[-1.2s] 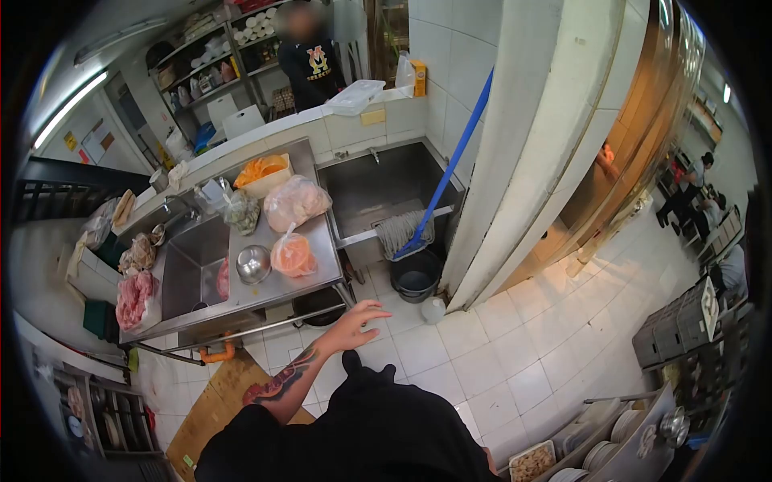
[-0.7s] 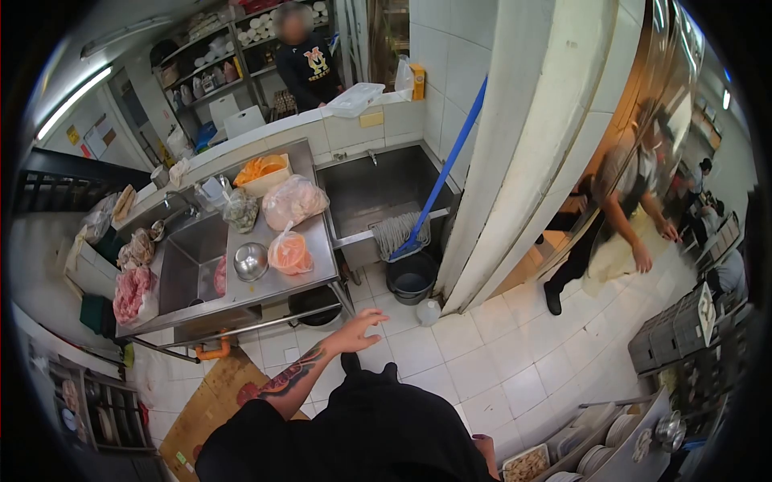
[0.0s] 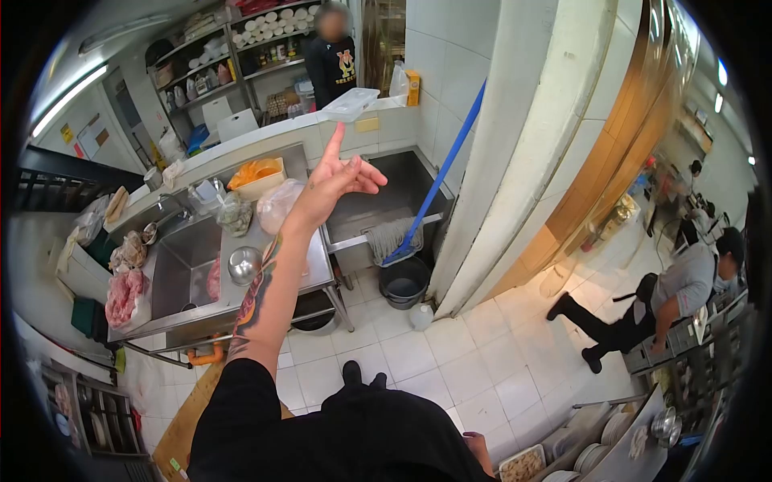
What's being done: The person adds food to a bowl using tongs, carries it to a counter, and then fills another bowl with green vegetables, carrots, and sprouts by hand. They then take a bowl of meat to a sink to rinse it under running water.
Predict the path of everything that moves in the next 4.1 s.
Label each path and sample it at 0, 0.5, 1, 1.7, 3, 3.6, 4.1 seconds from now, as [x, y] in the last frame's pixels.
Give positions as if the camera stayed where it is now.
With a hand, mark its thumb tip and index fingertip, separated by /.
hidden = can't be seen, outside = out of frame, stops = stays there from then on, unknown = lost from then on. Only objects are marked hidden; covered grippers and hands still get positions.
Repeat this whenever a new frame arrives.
left hand: [358, 152]/[345, 124] [366, 165]/[346, 134] [367, 270]/[369, 250] [331, 371]/[329, 357] [356, 336]/[359, 332] [376, 354]/[375, 351] [453, 349]/[450, 350]
right hand: [460, 436]/[463, 430] [463, 449]/[464, 443] [465, 444]/[464, 437] [467, 438]/[465, 431] [418, 457]/[418, 455] [467, 463]/[462, 463] [528, 457]/[525, 454]

